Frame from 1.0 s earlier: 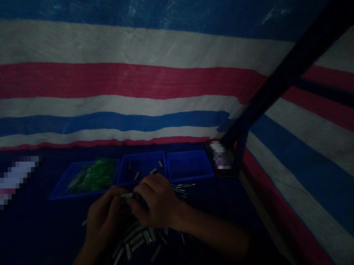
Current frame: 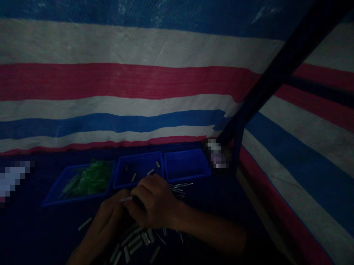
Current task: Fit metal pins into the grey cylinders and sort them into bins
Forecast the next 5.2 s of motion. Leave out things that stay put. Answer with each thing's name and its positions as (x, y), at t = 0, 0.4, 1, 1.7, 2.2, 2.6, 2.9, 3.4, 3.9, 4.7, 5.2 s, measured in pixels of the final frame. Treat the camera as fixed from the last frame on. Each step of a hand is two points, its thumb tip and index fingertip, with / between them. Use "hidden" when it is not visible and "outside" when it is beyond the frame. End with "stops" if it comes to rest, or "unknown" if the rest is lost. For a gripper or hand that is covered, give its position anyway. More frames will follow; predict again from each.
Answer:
grey cylinder: (127, 199) (137, 179) hidden hidden hidden (139, 178) stops
grey cylinder: hidden hidden hidden hidden (118, 204) (111, 217) (110, 214) (109, 218) (109, 212) (100, 223) (130, 188)
left hand: (128, 200)/(133, 210) (140, 215)/(149, 210) (136, 207)/(146, 206) (134, 204)/(141, 204) (120, 196)/(123, 185) (119, 197)/(125, 189) (126, 208)/(128, 198) (121, 202)/(123, 212) (122, 206)/(127, 197) (117, 205)/(124, 199) (130, 223)/(138, 219)
right hand: (127, 204)/(133, 199) (137, 184)/(139, 179) (138, 184)/(139, 181) (139, 185)/(139, 181) (128, 203)/(130, 190) (124, 210)/(125, 203) (128, 202)/(132, 201) (127, 210)/(126, 203) (128, 206)/(128, 201) (125, 210)/(125, 200) (143, 184)/(145, 178)

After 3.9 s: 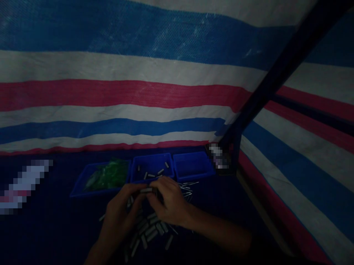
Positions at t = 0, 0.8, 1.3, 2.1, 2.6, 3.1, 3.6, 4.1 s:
grey cylinder: (146, 190) (145, 192) (158, 176) (157, 176) (156, 176) (151, 169) stops
left hand: (143, 196)/(145, 190) (141, 194)/(143, 191) (146, 215)/(152, 212) (147, 213)/(153, 214) (148, 208)/(153, 210) (139, 192)/(142, 197) (141, 196)/(145, 189) (141, 197)/(148, 197)
right hand: (149, 195)/(148, 192) (147, 198)/(146, 191) (159, 179)/(159, 175) (157, 183)/(157, 177) (156, 182)/(156, 177) (145, 205)/(146, 192) (148, 197)/(149, 198) (148, 201)/(146, 197)

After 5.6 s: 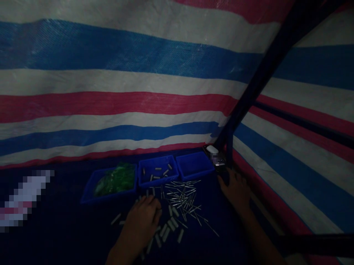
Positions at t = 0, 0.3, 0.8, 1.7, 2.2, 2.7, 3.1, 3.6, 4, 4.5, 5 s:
grey cylinder: hidden (161, 205) (162, 202) (158, 202) (156, 202) (159, 195) hidden hidden hidden hidden hidden
left hand: (158, 209)/(159, 213) (161, 205)/(162, 209) (162, 203)/(165, 204) (158, 200)/(159, 194) (154, 207)/(158, 202) (154, 205)/(158, 208) (151, 212)/(159, 210) (146, 212)/(155, 209) (137, 208)/(144, 202) (145, 205)/(147, 195) (147, 207)/(150, 207)
right hand: (221, 176)/(227, 169) (220, 175)/(228, 168) (215, 154)/(213, 153) (159, 212)/(153, 206) (159, 200)/(158, 210) (164, 195)/(161, 194) (170, 175)/(166, 169) (163, 182)/(168, 176) (160, 186)/(160, 178) (149, 213)/(142, 204) (152, 202)/(152, 212)

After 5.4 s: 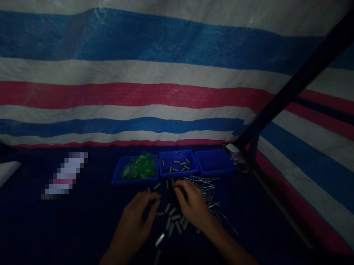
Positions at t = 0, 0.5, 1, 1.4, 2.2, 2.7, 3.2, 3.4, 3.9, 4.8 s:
grey cylinder: (160, 239) (159, 237) (161, 209) (181, 167) hidden hidden hidden hidden hidden hidden
grey cylinder: hidden hidden hidden hidden (173, 188) (165, 192) (178, 177) hidden hidden hidden
grey cylinder: hidden hidden hidden hidden hidden hidden hidden (160, 184) (166, 185) (176, 180)
left hand: (157, 205)/(160, 200) (155, 239)/(162, 235) (156, 214)/(157, 204) (168, 241)/(171, 240) (175, 198)/(172, 186) (162, 194)/(160, 197) (146, 198)/(148, 196) (158, 191)/(161, 181) (165, 193)/(167, 182) (155, 204)/(157, 201)
right hand: (176, 190)/(172, 187) (165, 210)/(162, 203) (161, 210)/(161, 205) (180, 176)/(182, 167) (177, 190)/(174, 193) (170, 191)/(164, 186) (183, 179)/(181, 172) (168, 197)/(164, 185) (170, 190)/(168, 187) (173, 184)/(173, 175)

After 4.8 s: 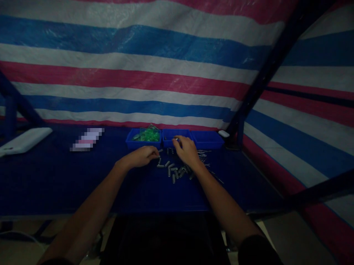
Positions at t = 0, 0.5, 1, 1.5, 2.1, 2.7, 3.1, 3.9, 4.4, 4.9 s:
grey cylinder: hidden hidden hidden hidden hidden hidden hidden (163, 145) (174, 134) hidden
left hand: (158, 156)/(160, 157) (160, 142)/(161, 141) (155, 154)/(155, 155) (162, 144)/(163, 137) (159, 155)/(155, 155) (162, 144)/(162, 151) (156, 162)/(162, 162) (162, 148)/(162, 145) (162, 171)/(162, 164) (159, 144)/(159, 137)
right hand: (173, 140)/(173, 138) (166, 147)/(165, 148) (179, 132)/(178, 132) (164, 152)/(161, 148) (179, 130)/(182, 132) (166, 149)/(163, 147) (176, 131)/(178, 132) (164, 145)/(163, 148) (174, 134)/(176, 134) (162, 150)/(158, 145)

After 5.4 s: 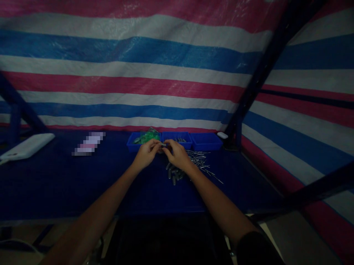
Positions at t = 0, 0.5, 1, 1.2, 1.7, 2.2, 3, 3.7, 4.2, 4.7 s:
grey cylinder: hidden hidden hidden hidden hidden hidden hidden hidden (167, 151) (178, 131)
left hand: (162, 145)/(163, 145) (163, 157)/(163, 156) (164, 146)/(162, 146) (164, 145)/(163, 147) (165, 148)/(166, 147) (168, 158)/(168, 154) (164, 147)/(163, 146) (175, 156)/(174, 155) (167, 150)/(164, 150) (168, 169)/(166, 164)
right hand: (164, 149)/(163, 144) (174, 135)/(178, 135) (166, 153)/(164, 152) (166, 153)/(164, 151) (167, 148)/(168, 150) (180, 138)/(181, 135) (167, 149)/(166, 150) (180, 138)/(182, 131) (169, 155)/(168, 150) (179, 133)/(180, 133)

